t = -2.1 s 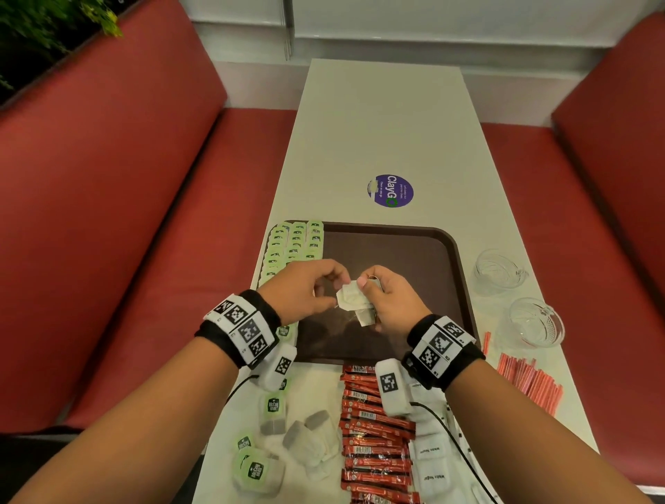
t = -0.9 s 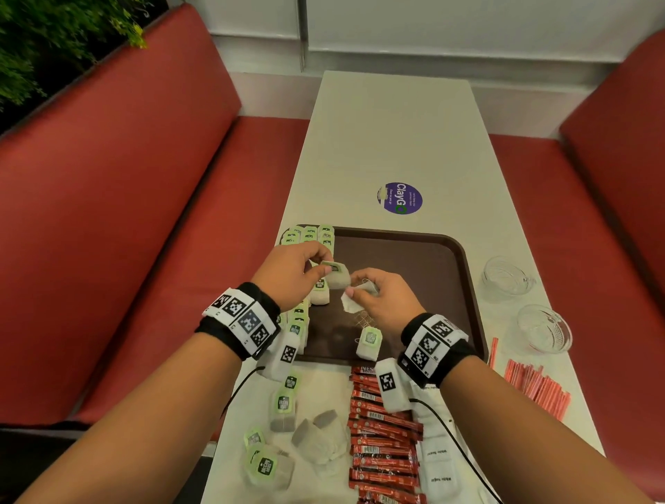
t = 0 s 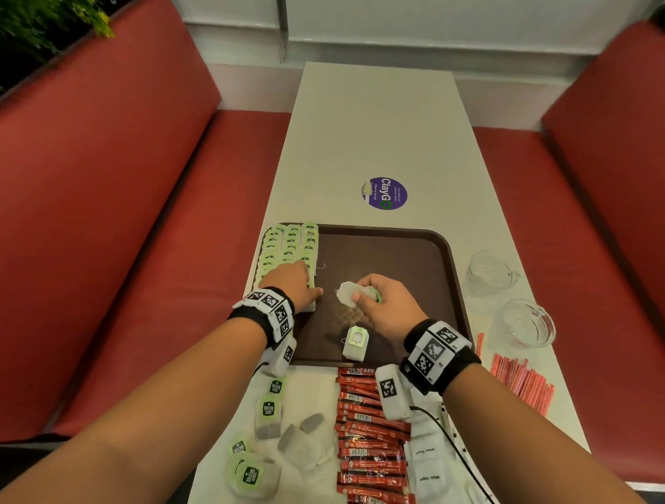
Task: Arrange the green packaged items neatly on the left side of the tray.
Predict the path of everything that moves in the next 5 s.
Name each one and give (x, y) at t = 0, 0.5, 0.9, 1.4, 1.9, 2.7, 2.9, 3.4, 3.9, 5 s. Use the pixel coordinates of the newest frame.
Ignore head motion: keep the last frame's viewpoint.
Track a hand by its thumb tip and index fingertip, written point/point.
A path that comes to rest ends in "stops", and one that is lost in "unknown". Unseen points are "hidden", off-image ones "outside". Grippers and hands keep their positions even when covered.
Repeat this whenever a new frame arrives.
green-tagged tea bag: (355, 343) (356, 344) (359, 337) (349, 299) (304, 315) (305, 310) (302, 315) (302, 315) (302, 315) hidden
green-tagged tea bag: (350, 294) (378, 288) (391, 297) (369, 299) (370, 302) (351, 308) (348, 303) (329, 295) (328, 296) (305, 315)
green-tagged tea bag: hidden hidden hidden hidden hidden hidden hidden hidden (348, 318) (357, 297)
left hand: (318, 287)/(304, 278) (359, 336)/(355, 320) (361, 331)/(358, 323) (346, 289)/(348, 293) (306, 303)/(306, 297) (318, 292)/(302, 284) (339, 273)/(330, 283) (326, 288)/(329, 289) (320, 288)/(321, 292) (313, 297)/(299, 292)
right hand: (354, 294)/(355, 295) (377, 293)/(374, 290) (391, 310)/(373, 309) (342, 302)/(345, 308) (372, 301)/(350, 301) (353, 301)/(353, 301) (348, 300)/(350, 297) (326, 299)/(333, 295) (350, 318)/(342, 305) (351, 295)/(355, 304)

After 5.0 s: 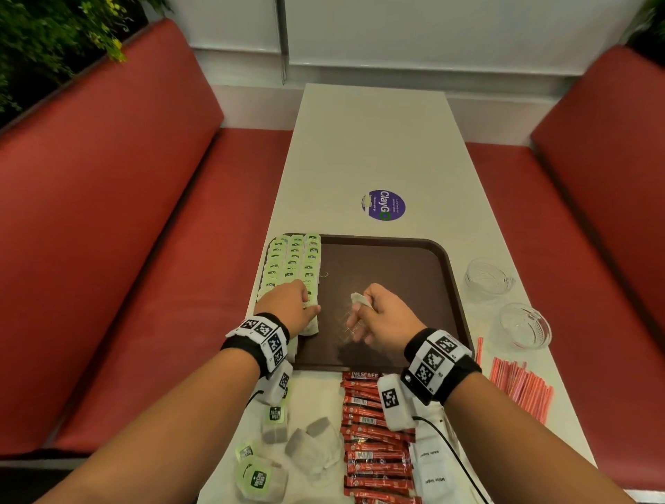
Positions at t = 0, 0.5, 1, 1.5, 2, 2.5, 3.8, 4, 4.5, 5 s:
green-tagged tea bag: (361, 301) (352, 306) (308, 326) (303, 326) (307, 336) hidden (301, 338) (301, 338) hidden hidden
green-tagged tea bag: (274, 422) (274, 422) (274, 422) (274, 422) (274, 421) (310, 378) (285, 345) (290, 317) (308, 332) (309, 337)
green-tagged tea bag: (262, 480) (262, 480) (262, 480) (262, 480) (262, 480) (262, 480) (301, 356) (324, 343) (357, 337) (353, 329)
left hand: (317, 304)/(304, 299) (307, 312)/(295, 308) (296, 329)/(278, 326) (272, 362)/(262, 362) (275, 420)/(269, 398) (311, 386)/(302, 373) (293, 351)/(287, 342) (294, 316)/(294, 314) (311, 327)/(303, 311) (324, 319)/(303, 307)
right hand: (355, 300)/(359, 308) (351, 310)/(362, 315) (317, 335)/(313, 324) (322, 320)/(312, 324) (315, 334)/(319, 331) (308, 385)/(316, 379) (289, 376)/(293, 365) (320, 357)/(315, 355) (356, 351)/(354, 350) (353, 340)/(349, 342)

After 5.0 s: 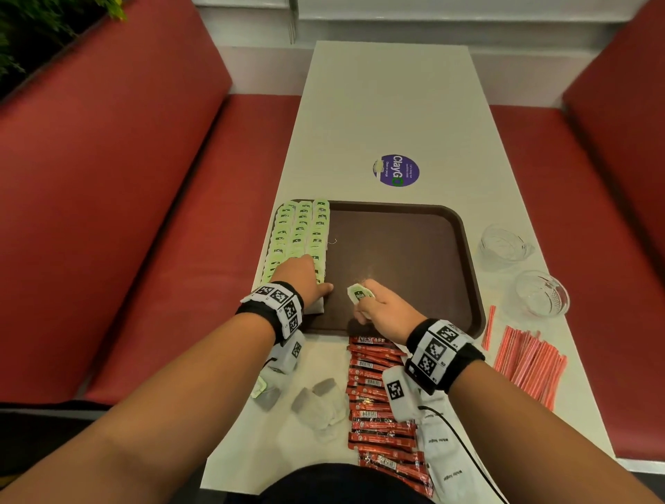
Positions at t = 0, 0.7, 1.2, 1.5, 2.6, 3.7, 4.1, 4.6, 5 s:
green-tagged tea bag: (359, 294) (345, 287) (312, 297) (313, 306) (314, 308) hidden hidden hidden hidden
green-tagged tea bag: hidden (362, 287) (366, 283) (367, 288) (318, 289) (312, 307) (312, 307) (312, 307) hidden
green-tagged tea bag: (264, 392) (264, 392) (264, 392) (264, 392) (264, 392) (264, 392) (259, 397) (280, 336) (312, 318)
green-tagged tea bag: (308, 407) (308, 407) (308, 407) (308, 407) (308, 407) (308, 407) (299, 404) (318, 356) (356, 318)
left hand: (331, 284)/(310, 273) (343, 277)/(340, 283) (315, 291)/(314, 286) (314, 296)/(312, 286) (313, 282)/(315, 281) (270, 368)/(271, 349) (257, 398)/(254, 378) (280, 329)/(281, 326) (306, 310)/(311, 305)
right hand: (359, 305)/(355, 307) (339, 290)/(348, 297) (357, 285)/(361, 283) (363, 294)/(361, 296) (349, 300)/(340, 279) (304, 350)/(307, 331) (305, 422)/(312, 386) (321, 365)/(318, 358) (356, 325)/(370, 336)

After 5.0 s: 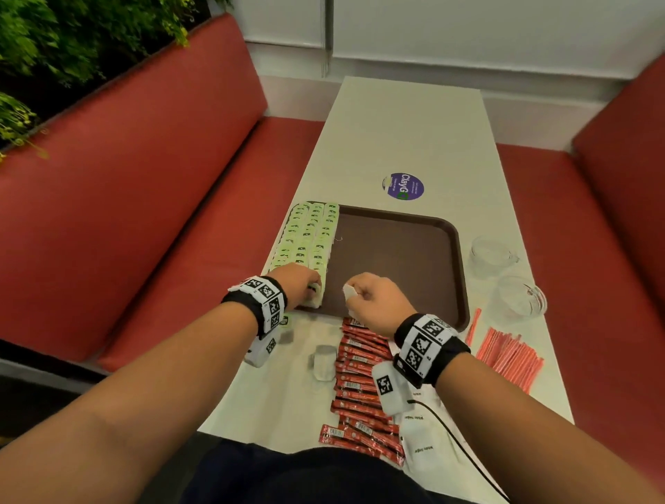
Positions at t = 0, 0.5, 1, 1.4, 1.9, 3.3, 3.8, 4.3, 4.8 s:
green-tagged tea bag: (313, 295) (314, 289) (285, 262) (278, 282) (278, 279) hidden hidden hidden hidden
green-tagged tea bag: (285, 329) (285, 329) (285, 329) (285, 329) (285, 329) (293, 291) (294, 289) hidden hidden
green-tagged tea bag: (350, 293) (334, 285) (311, 291) (311, 290) (311, 291) (312, 292) (312, 292) hidden hidden
green-tagged tea bag: (325, 361) (325, 361) (325, 361) (325, 361) (325, 361) (331, 315) (331, 292) (313, 278) (293, 272)
left hand: (308, 290)/(313, 288) (319, 294)/(310, 276) (287, 259)/(284, 261) (280, 285)/(275, 268) (290, 279)/(275, 272) (291, 288)/(293, 274) (299, 294)/(295, 268) (313, 279)/(316, 274) (293, 268)/(293, 265)
right hand: (349, 299)/(360, 310) (343, 286)/(337, 288) (318, 285)/(323, 275) (311, 296)/(323, 281) (313, 295)/(325, 282) (340, 308)/(328, 310) (333, 303)/(337, 285) (318, 294)/(324, 277) (309, 293)/(329, 270)

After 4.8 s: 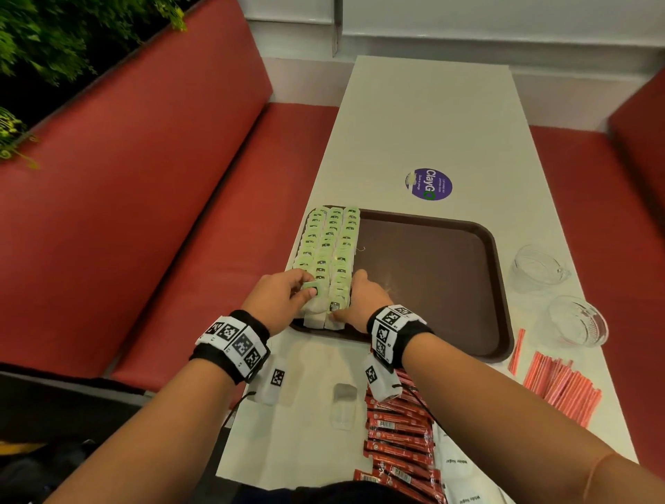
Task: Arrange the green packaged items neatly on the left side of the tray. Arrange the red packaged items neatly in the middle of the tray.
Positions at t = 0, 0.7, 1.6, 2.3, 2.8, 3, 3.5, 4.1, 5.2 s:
green-tagged tea bag: (315, 296) (326, 308) hidden hidden hidden hidden hidden hidden hidden
green-tagged tea bag: (344, 405) (344, 405) (329, 344) (312, 305) (329, 311) (334, 304) (314, 311) stops
red Nescafe stick: hidden hidden hidden hidden hidden hidden (401, 382) (394, 369) (376, 245)
left hand: (314, 290)/(314, 287) (341, 318)/(338, 290) (309, 367)/(326, 338) (312, 306)/(313, 292) (337, 321)/(331, 304) (338, 319)/(327, 296) (396, 376)/(403, 354) (387, 372)/(380, 364) (364, 243)/(362, 244)
right hand: (332, 315)/(352, 287) (361, 304)/(363, 294) (334, 352)/(332, 349) (334, 312)/(349, 297) (356, 297)/(358, 289) (381, 301)/(377, 296) (415, 376)/(415, 352) (396, 388)/(394, 367) (415, 261)/(417, 275)

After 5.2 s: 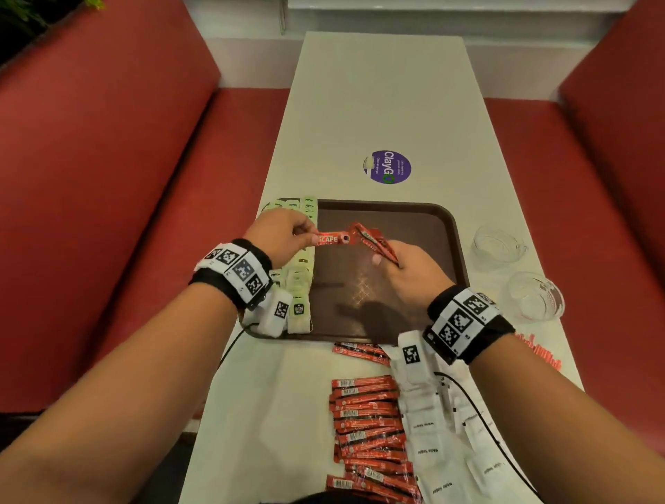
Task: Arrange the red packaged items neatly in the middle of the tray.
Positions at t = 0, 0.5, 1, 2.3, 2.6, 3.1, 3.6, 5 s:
red Nescafe stick: (331, 239) (348, 212) stops
red Nescafe stick: (371, 240) (375, 233) (381, 220) (346, 217) (347, 221) stops
red Nescafe stick: (376, 244) (378, 236) (394, 230) (388, 210) (390, 216) (383, 224) (380, 225) (352, 228)
red Nescafe stick: (379, 249) (376, 238) (376, 230) (399, 213) (404, 217) (398, 224) stops
left hand: (318, 238)/(317, 240) (334, 210)/(333, 209) (337, 217)/(338, 215) (338, 210)/(341, 208) (338, 213)/(340, 212) (335, 213)/(334, 213) (367, 197)/(359, 206) (341, 233)/(341, 227)
right hand: (372, 253)/(376, 267) (376, 244)/(381, 261) (377, 240)/(379, 247) (391, 218)/(391, 236) (396, 224)/(390, 237) (391, 229)/(383, 245) (396, 232)/(390, 249) (401, 231)/(401, 235)

